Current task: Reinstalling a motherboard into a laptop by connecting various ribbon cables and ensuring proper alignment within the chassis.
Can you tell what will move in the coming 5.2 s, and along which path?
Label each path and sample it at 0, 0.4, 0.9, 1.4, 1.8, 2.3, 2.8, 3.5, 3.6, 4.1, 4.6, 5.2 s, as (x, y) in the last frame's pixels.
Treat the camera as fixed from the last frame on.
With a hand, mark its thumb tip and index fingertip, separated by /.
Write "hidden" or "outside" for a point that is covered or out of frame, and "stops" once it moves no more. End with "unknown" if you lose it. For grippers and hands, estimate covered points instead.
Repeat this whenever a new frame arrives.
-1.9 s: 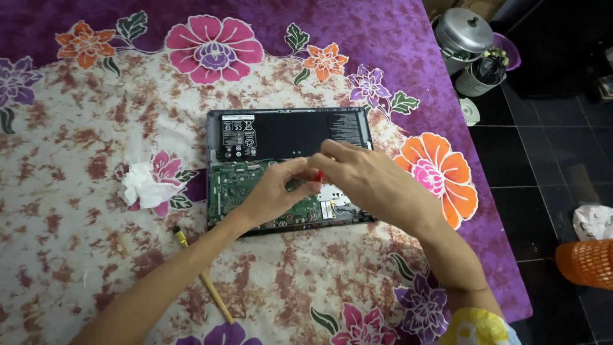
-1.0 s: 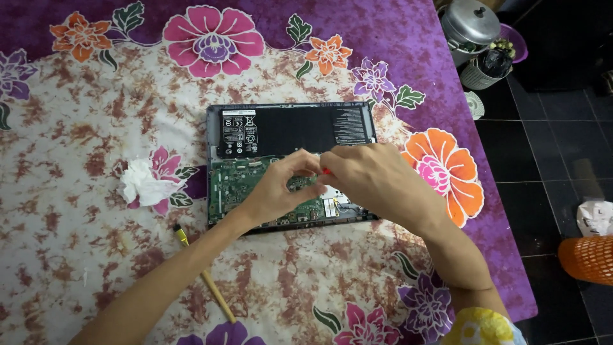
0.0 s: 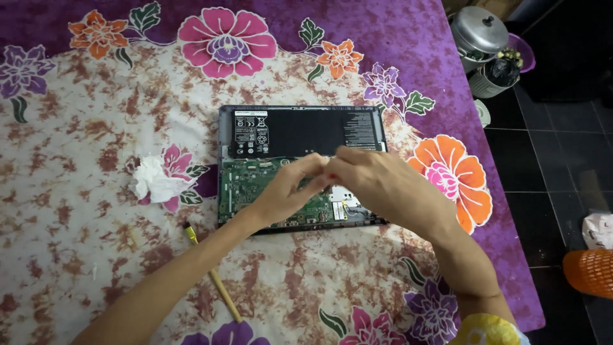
red-handled screwdriver: (331, 176) (340, 175) (359, 201) (365, 201) (361, 191) (355, 208) (369, 204) (364, 202) (362, 200) (323, 210) (312, 208) (316, 210)
left hand: (333, 179)/(338, 183) (331, 175)/(338, 171) (325, 205)/(330, 198) (331, 205)/(335, 202) (328, 183)/(330, 182) (302, 174)/(306, 175) (307, 185)/(313, 183) (308, 191)/(313, 188) (307, 197)/(316, 190) (296, 206)/(307, 163) (297, 207)/(307, 165) (296, 207)/(303, 173)
right hand: (334, 180)/(342, 184) (333, 179)/(342, 175) (374, 204)/(365, 194) (382, 205)/(376, 192) (378, 202)/(379, 188) (376, 226)/(371, 218) (385, 221)/(388, 215) (379, 221)/(381, 216) (378, 212)/(387, 204) (332, 217)/(327, 207) (320, 215)/(316, 204) (320, 202)/(331, 207)

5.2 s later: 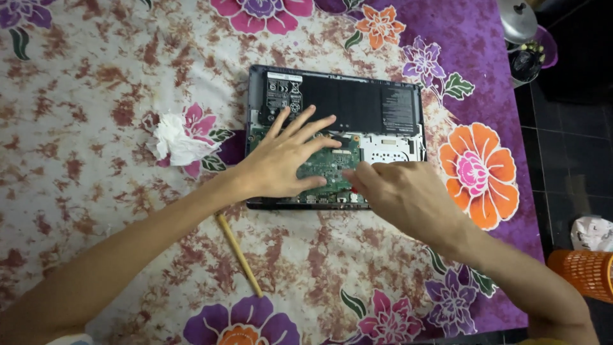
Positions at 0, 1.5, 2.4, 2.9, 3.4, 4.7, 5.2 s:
red-handled screwdriver: (354, 189) (340, 186) (342, 187) (340, 187) (341, 183) (346, 189) (380, 169)
left hand: (327, 184)/(335, 148) (345, 194)/(344, 180) (346, 194)/(341, 188) (345, 193)/(351, 180) (346, 192)/(344, 188) (347, 196)/(347, 185) (337, 179)/(348, 167)
right hand: (359, 180)/(371, 187) (340, 183)/(348, 181) (346, 187)/(349, 190) (346, 184)/(314, 163) (395, 181)/(335, 179) (374, 187)/(330, 170) (382, 167)/(380, 169)

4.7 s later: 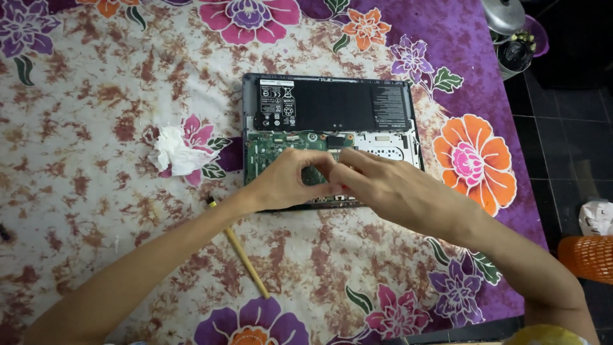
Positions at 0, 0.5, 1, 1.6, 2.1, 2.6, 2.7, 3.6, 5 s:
red-handled screwdriver: (342, 186) (373, 164) (380, 151) (375, 139) (379, 143) (378, 147) (378, 147) (376, 148) (377, 152)
left hand: (344, 192)/(343, 182) (333, 177)/(343, 164) (330, 176)/(342, 158) (329, 173)/(341, 157) (324, 168)/(339, 152) (325, 169)/(340, 152) (326, 168)/(341, 152) (325, 170)/(341, 155) (349, 137)/(346, 138)
right hand: (370, 182)/(325, 168) (375, 162)/(374, 164) (385, 157)/(382, 154) (378, 143)/(376, 142) (386, 148)/(376, 153) (386, 159)/(376, 161) (385, 159)/(375, 163) (387, 162)/(376, 164) (391, 169)/(380, 167)

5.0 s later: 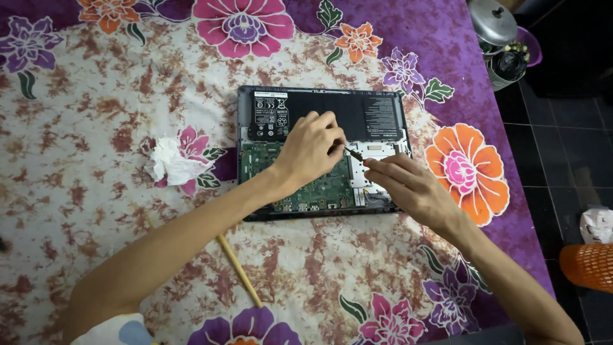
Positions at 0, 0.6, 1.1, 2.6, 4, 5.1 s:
red-handled screwdriver: (367, 161) (376, 151) (372, 151) (372, 149) (369, 148) (350, 134)
left hand: (340, 146)/(337, 147) (340, 147)/(334, 148) (340, 147)/(336, 148) (334, 147)/(335, 146) (336, 148)/(339, 146) (345, 144)/(346, 134)
right hand: (379, 178)/(368, 176) (382, 153)/(379, 154) (376, 154)/(371, 153) (378, 150)/(373, 149) (375, 149)/(369, 147) (346, 108)/(361, 133)

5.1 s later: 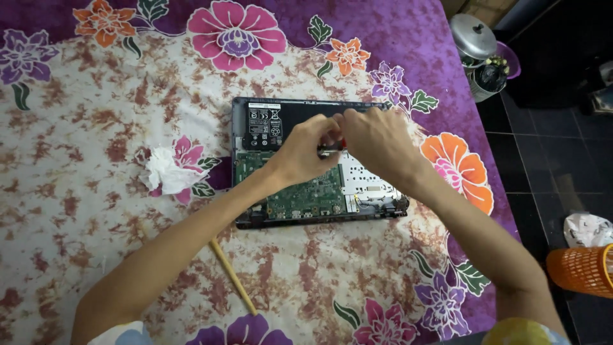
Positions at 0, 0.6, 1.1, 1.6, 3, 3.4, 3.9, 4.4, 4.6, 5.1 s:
red-handled screwdriver: (342, 143) (353, 130) (353, 129) (353, 134) (355, 131) (354, 131) (350, 133) (356, 130) (358, 126) (355, 131)
left hand: (338, 152)/(339, 142) (358, 136)/(353, 147) (364, 144)/(356, 146) (362, 135)/(365, 140) (359, 139)/(354, 148) stops
right hand: (338, 118)/(353, 141) (357, 126)/(354, 130) (349, 134)/(353, 137) (362, 129)/(365, 134) (357, 135)/(358, 136) (360, 137)/(360, 137) (354, 132)/(360, 135) (353, 133)/(356, 129) (353, 134)/(364, 133) (358, 135)/(360, 133)

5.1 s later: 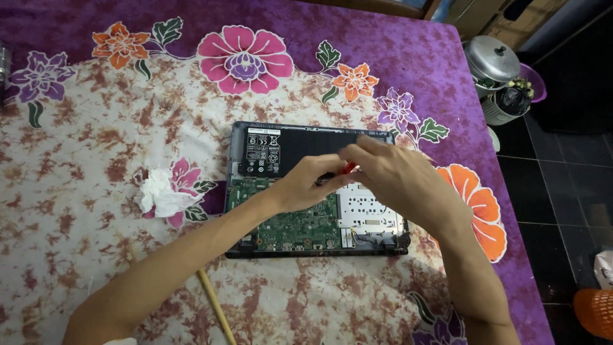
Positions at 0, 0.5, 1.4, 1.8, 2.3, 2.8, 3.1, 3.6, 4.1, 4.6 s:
red-handled screwdriver: (350, 167) (352, 168) (355, 167) (354, 164) (353, 169) (353, 162) (357, 162) (382, 232) (366, 237) (353, 229)
left hand: (353, 179)/(347, 185) (355, 179)/(349, 186) (354, 180)/(348, 187) (355, 179)/(346, 187) (354, 180)/(348, 188) (351, 176)/(350, 187) (344, 174)/(357, 150) (333, 249)/(345, 225) (334, 252)/(335, 239) (329, 237)/(329, 226)
right hand: (351, 173)/(353, 171) (353, 173)/(355, 174) (352, 177)/(362, 179) (347, 171)/(350, 160) (354, 175)/(355, 175) (344, 169)/(353, 168) (357, 163)/(358, 157) (396, 225)/(381, 222) (382, 231)/(367, 226) (362, 235)/(357, 223)

